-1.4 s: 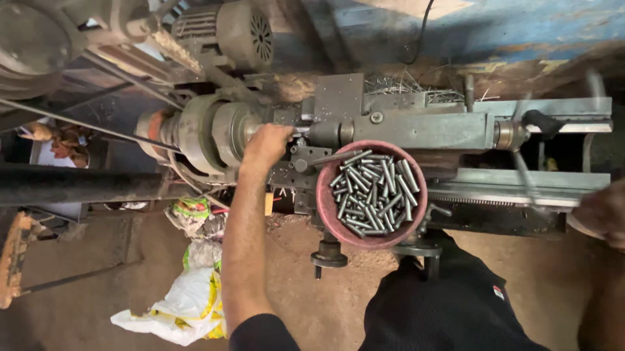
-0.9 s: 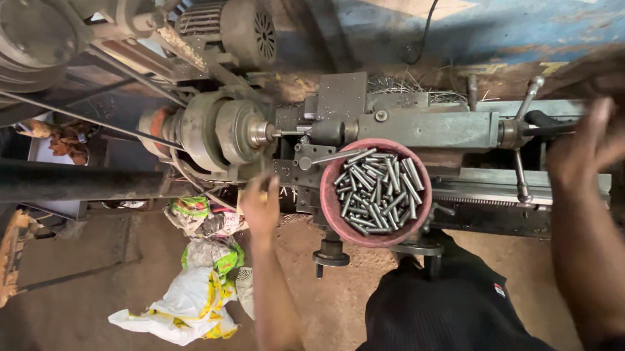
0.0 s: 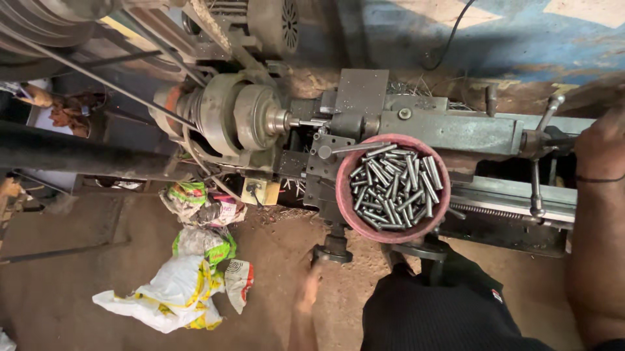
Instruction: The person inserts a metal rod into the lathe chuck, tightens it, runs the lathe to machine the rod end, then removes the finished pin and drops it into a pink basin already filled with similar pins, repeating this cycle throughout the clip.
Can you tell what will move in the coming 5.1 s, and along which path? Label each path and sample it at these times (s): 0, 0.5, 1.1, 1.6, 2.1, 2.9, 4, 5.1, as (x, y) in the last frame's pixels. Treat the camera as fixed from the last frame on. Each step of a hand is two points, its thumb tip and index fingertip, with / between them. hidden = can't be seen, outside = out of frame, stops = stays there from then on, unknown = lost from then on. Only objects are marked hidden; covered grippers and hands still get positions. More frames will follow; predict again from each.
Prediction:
short steel rod: hidden hidden hidden hidden (303, 144) (312, 122) (315, 122) (309, 123)
left hand: (325, 261)/(323, 248) (332, 253)/(315, 246) (291, 233)/(296, 231) (351, 178)/(350, 169) (291, 140)/(302, 135) (307, 121)/(313, 114) (303, 124)/(310, 123) (357, 263)/(351, 266)
right hand: (619, 103)/(592, 94) (607, 104)/(583, 106) (579, 186)/(553, 201) (547, 153)/(520, 171) (536, 158)/(536, 149) (525, 158)/(531, 151) (557, 184)/(557, 192) (598, 85)/(600, 82)

